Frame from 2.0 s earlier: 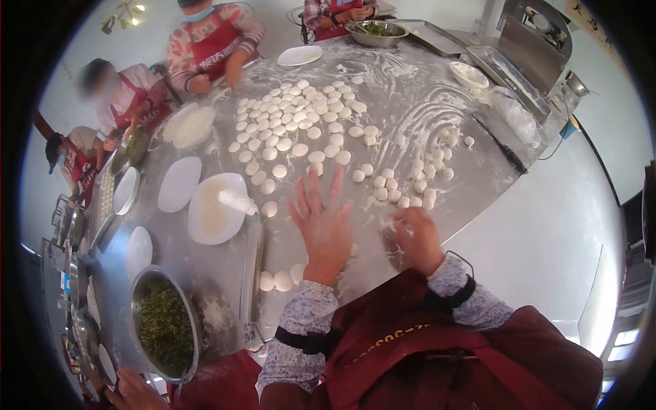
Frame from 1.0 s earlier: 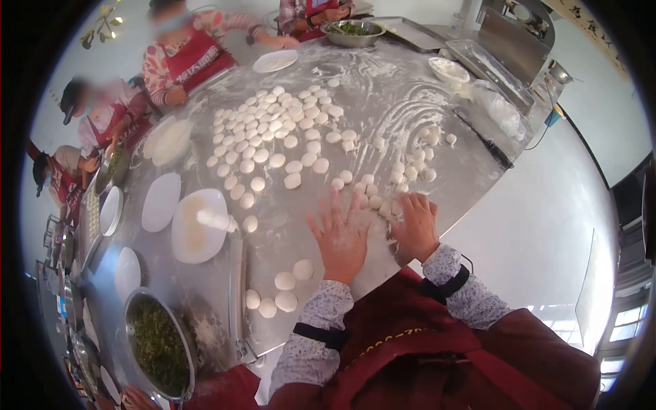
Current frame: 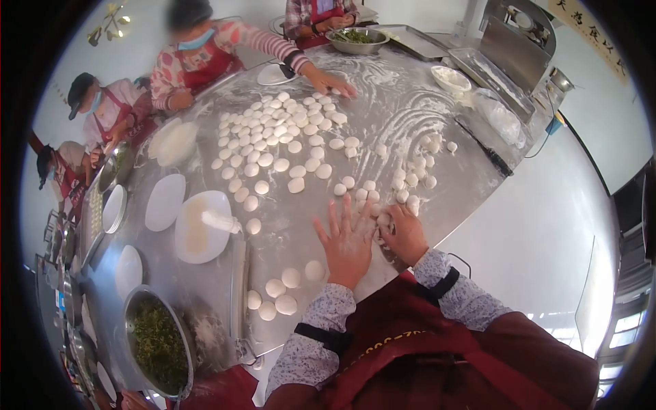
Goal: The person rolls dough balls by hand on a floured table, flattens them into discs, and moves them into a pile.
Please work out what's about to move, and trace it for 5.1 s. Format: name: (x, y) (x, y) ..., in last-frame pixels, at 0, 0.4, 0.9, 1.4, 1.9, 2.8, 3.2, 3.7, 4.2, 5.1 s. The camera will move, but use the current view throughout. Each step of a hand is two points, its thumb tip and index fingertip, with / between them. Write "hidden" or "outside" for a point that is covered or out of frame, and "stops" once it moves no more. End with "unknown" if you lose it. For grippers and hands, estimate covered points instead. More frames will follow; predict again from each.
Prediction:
white dough piece: (291, 278) (291, 278) (291, 278) (291, 278) (291, 278) (270, 270) (254, 226) stops
white dough piece: (383, 219) (353, 258) (319, 240) (287, 221) stops
white dough piece: hidden hidden hidden hidden (366, 258) (322, 265) hidden hidden hidden hidden
white dough piece: hidden hidden hidden hidden hidden (330, 199) (329, 216) (328, 242) (327, 272) hidden
white dough piece: hidden hidden hidden hidden hidden hidden hidden (347, 225) (349, 239) (304, 290)
left hand: (371, 232)/(368, 203) (343, 220)/(332, 185) (368, 236)/(366, 209) (383, 226)/(381, 191) (348, 236)/(341, 207) (329, 276)/(325, 251) (357, 188)/(349, 165) (338, 243)/(336, 217) (322, 272)/(321, 261) (326, 227)/(312, 196)
right hand: (383, 228)/(386, 211) (364, 257)/(362, 244) (393, 240)/(395, 228) (403, 221)/(404, 206) (364, 262)/(367, 248) (401, 228)/(401, 225) (397, 231)/(398, 223) (390, 235)/(395, 211) (349, 243)/(339, 227) (358, 260)/(359, 241)

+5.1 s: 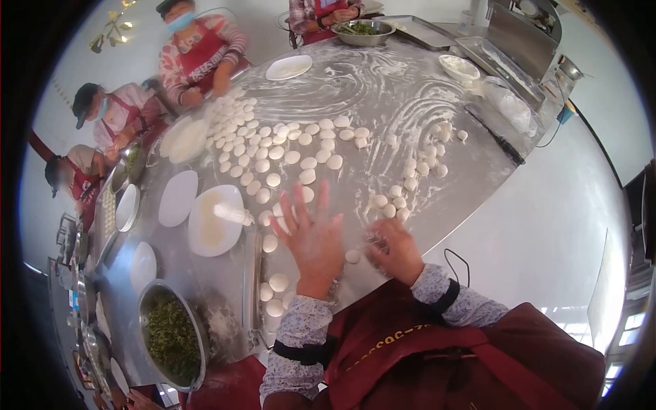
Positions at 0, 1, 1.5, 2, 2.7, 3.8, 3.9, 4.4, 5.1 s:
white dough piece: hidden hidden (398, 212) (490, 195) (367, 248) (335, 259) (335, 259) (335, 259) hidden
white dough piece: hidden hidden hidden hidden hidden (390, 204) (389, 205) (373, 235) (373, 235)
left hand: (336, 217)/(322, 186) (377, 219)/(368, 186) (360, 240)/(357, 229) (393, 240)/(394, 233) (340, 221)/(326, 191) (382, 210)/(373, 181) (379, 211)/(371, 182) (366, 204)/(353, 172) (362, 209)/(351, 180)
right hand: (369, 250)/(369, 230) (398, 231)/(401, 215) (400, 221)/(404, 208) (487, 194)/(493, 193) (371, 250)/(374, 233) (395, 213)/(393, 195) (392, 213)/(391, 197) (391, 234)/(394, 224) (380, 236)/(382, 222)

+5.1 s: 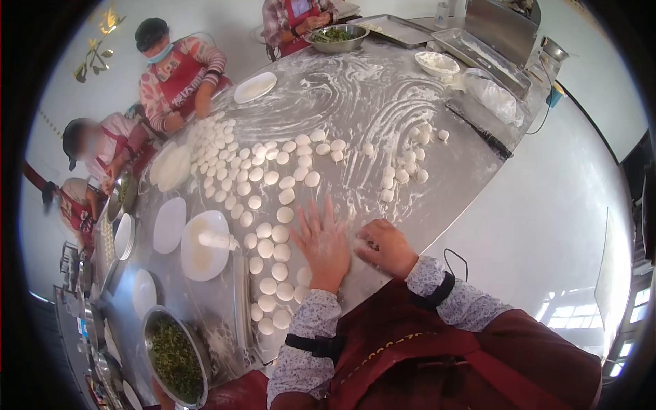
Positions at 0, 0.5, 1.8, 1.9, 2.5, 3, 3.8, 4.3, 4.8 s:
white dough piece: hidden hidden hidden (401, 175) (380, 238) hidden hidden hidden hidden
white dough piece: hidden hidden hidden hidden hidden hidden (404, 179) (390, 208) (374, 240)
left hand: (341, 225)/(326, 198) (373, 217)/(364, 192) (383, 211)/(371, 181) (394, 212)/(385, 183) (366, 220)/(356, 193) (402, 209)/(398, 182) (401, 209)/(393, 181) (403, 194)/(394, 162) (367, 177)/(363, 150)
right hand: (361, 250)/(362, 236) (388, 212)/(391, 195) (395, 206)/(393, 190) (405, 187)/(402, 170) (384, 238)/(384, 230) (414, 193)/(417, 181) (410, 180)/(410, 166) (410, 216)/(407, 209) (430, 199)/(430, 195)

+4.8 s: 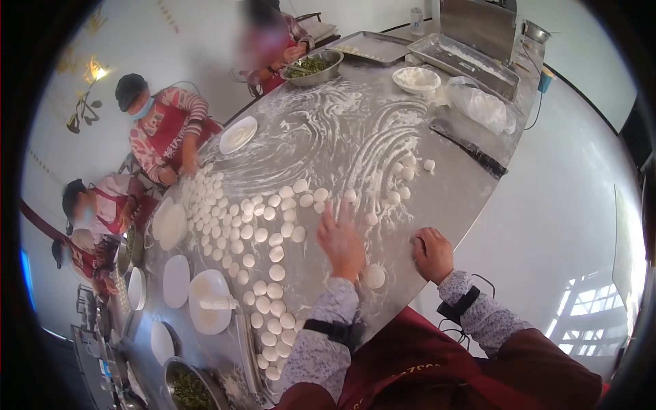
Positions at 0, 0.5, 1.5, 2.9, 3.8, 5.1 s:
white dough piece: (351, 196) (333, 249) (356, 237) (356, 237) hidden hidden
left hand: (352, 226)/(343, 200) (334, 254)/(329, 243) (348, 203)/(355, 188) (381, 247)/(377, 231) (332, 295)/(309, 267) (347, 203)/(346, 186)
right hand: (418, 242)/(417, 238) (417, 242)/(417, 238) (417, 245)/(416, 239) (416, 246)/(417, 240) (417, 243)/(417, 239) (406, 180)/(413, 149)

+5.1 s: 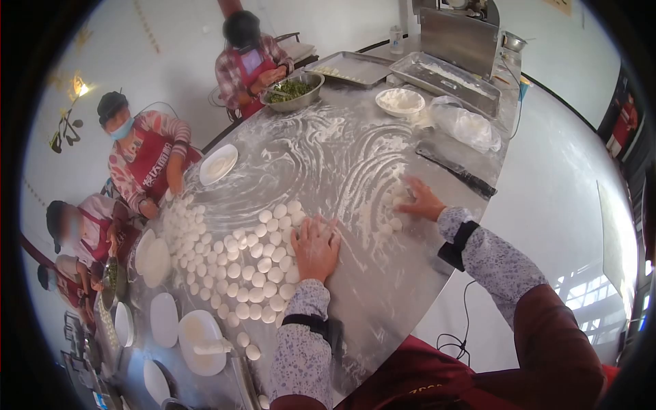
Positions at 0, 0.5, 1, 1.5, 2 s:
white dough piece: hidden (354, 288) (344, 335) hidden hidden
white dough piece: hidden hidden (352, 312) (340, 364) (341, 364)
left hand: (337, 237)/(335, 220) (351, 290)/(354, 272) (350, 343)/(341, 327) (319, 377)/(315, 371) (321, 343)/(307, 323)
right hand: (396, 209)/(401, 176) (361, 319)/(342, 311) (359, 322)/(351, 303) (343, 370)/(337, 356) (345, 370)/(338, 356)

